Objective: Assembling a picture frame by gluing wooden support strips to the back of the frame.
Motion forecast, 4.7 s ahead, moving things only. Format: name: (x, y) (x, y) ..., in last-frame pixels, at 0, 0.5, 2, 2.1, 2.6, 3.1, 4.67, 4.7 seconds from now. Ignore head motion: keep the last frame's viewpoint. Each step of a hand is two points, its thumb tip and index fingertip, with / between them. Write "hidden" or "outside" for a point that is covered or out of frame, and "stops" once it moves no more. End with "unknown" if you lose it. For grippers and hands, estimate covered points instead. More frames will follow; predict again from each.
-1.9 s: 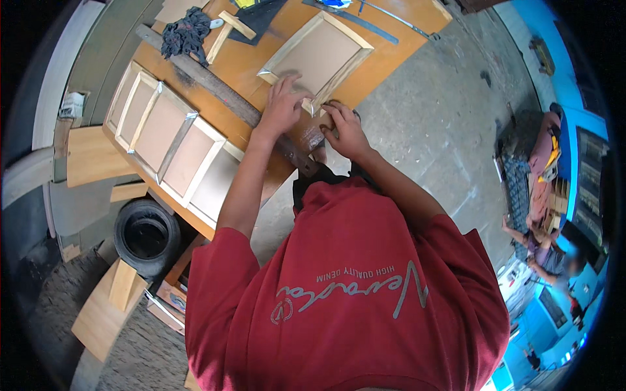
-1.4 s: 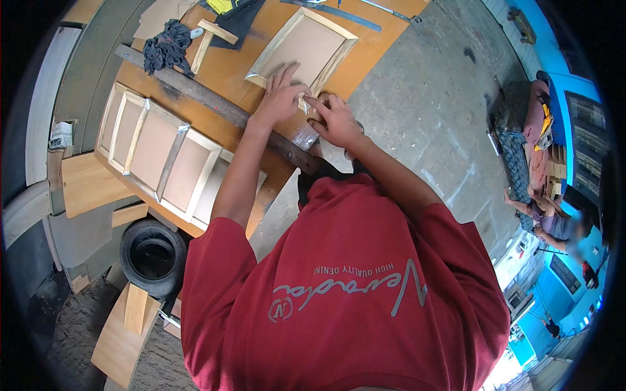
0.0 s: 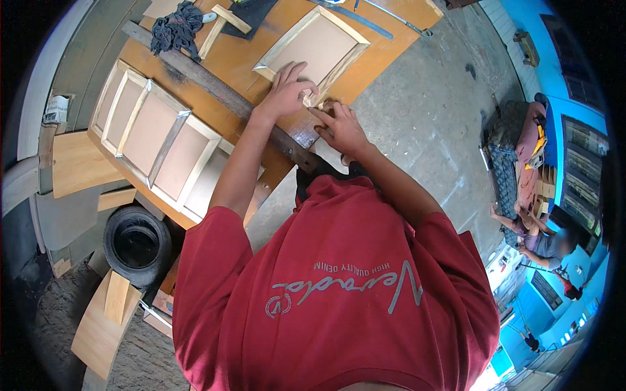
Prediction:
left hand: (301, 93)/(315, 91) (306, 93)/(315, 90) (302, 94)/(316, 90) (303, 94)/(316, 90) (301, 93)/(314, 89) (295, 95)/(307, 92) (289, 108)/(277, 97) (287, 105)/(275, 94)
right hand: (320, 130)/(313, 108) (316, 116)/(313, 94) (325, 128)/(314, 111) (324, 127)/(315, 112) (321, 117)/(311, 98) (318, 129)/(306, 115) (411, 136)/(388, 124) (408, 130)/(384, 120)

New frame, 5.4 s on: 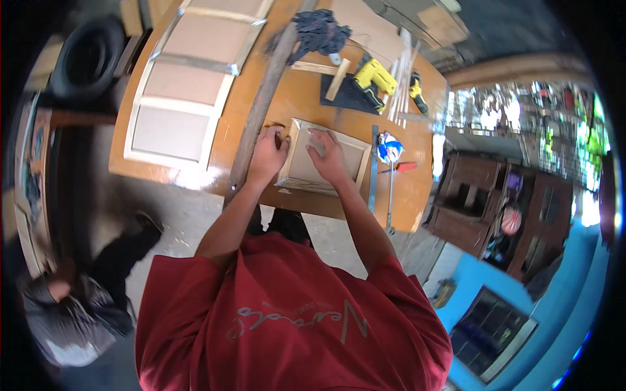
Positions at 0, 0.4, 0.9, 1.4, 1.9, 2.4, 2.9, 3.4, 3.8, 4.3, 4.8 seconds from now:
right hand: (308, 149)/(311, 132) (303, 132)/(297, 115) (303, 131)/(292, 117) (303, 134)/(292, 118) (307, 137)/(294, 122) (313, 129)/(307, 123) (310, 127)/(303, 130) (313, 121)/(300, 124) (316, 117)/(301, 122) (321, 120)/(311, 126) (302, 125)/(298, 110)

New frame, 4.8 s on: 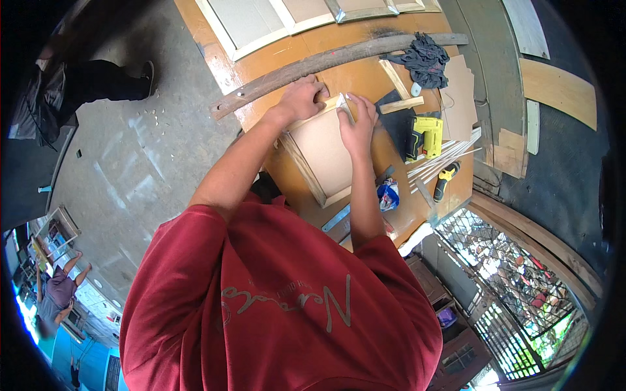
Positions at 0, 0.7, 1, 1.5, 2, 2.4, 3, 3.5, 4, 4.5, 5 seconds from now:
right hand: (344, 109)/(352, 95) (339, 123)/(341, 103) (340, 121)/(344, 102) (340, 117)/(343, 96) (341, 117)/(351, 96) (332, 121)/(359, 91) (329, 124)/(350, 92) (328, 128)/(343, 95) (333, 132)/(352, 98) (332, 132)/(347, 96) (365, 136)/(382, 109)

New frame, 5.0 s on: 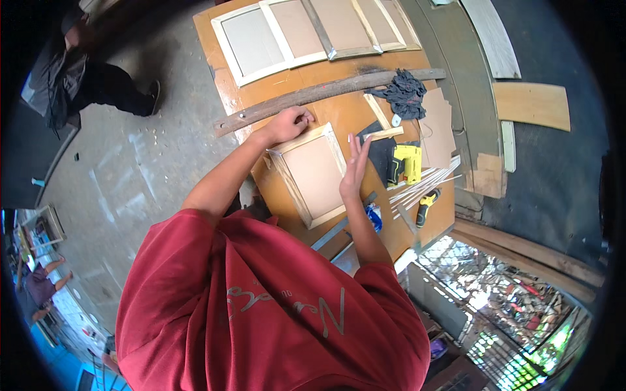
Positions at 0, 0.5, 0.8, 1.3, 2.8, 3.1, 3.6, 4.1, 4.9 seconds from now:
left hand: (306, 125)/(310, 122) (192, 183)/(191, 185) (214, 210)/(209, 207) (197, 256)/(192, 250) (181, 204)/(179, 205) (178, 164)/(177, 164) (166, 169)/(166, 167) (167, 166)/(168, 165) (161, 169)/(163, 170)
right hand: (349, 158)/(366, 136) (338, 154)/(321, 139) (312, 187)/(296, 174) (278, 216)/(266, 199) (258, 163)/(285, 147) (265, 166)/(293, 155) (266, 163)/(291, 152) (278, 162)/(310, 160) (264, 148)/(303, 151)

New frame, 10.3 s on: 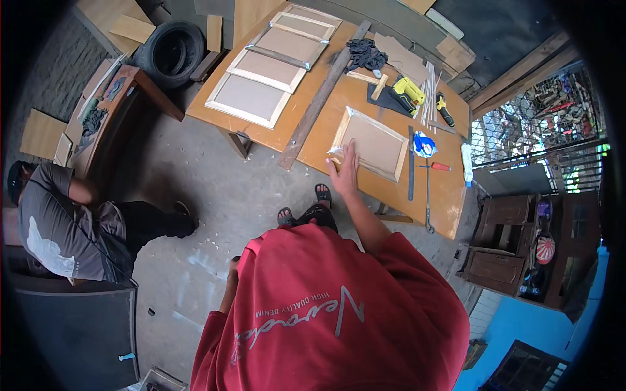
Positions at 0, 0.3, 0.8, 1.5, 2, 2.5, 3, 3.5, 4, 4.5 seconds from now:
left hand: (242, 255)/(245, 250) (238, 252)/(244, 246) (246, 221)/(250, 221) (267, 206)/(265, 206) (363, 183)/(359, 169) (375, 187)/(371, 166) (374, 179)/(371, 163) (365, 189)/(358, 176) (354, 192)/(341, 179) (355, 195)/(336, 180)
right hand: (325, 160)/(352, 140) (316, 170)/(339, 145) (368, 175)/(393, 167) (420, 173)/(402, 166) (395, 180)/(389, 171) (388, 192)/(384, 173) (395, 183)/(392, 169) (424, 162)/(404, 160) stops

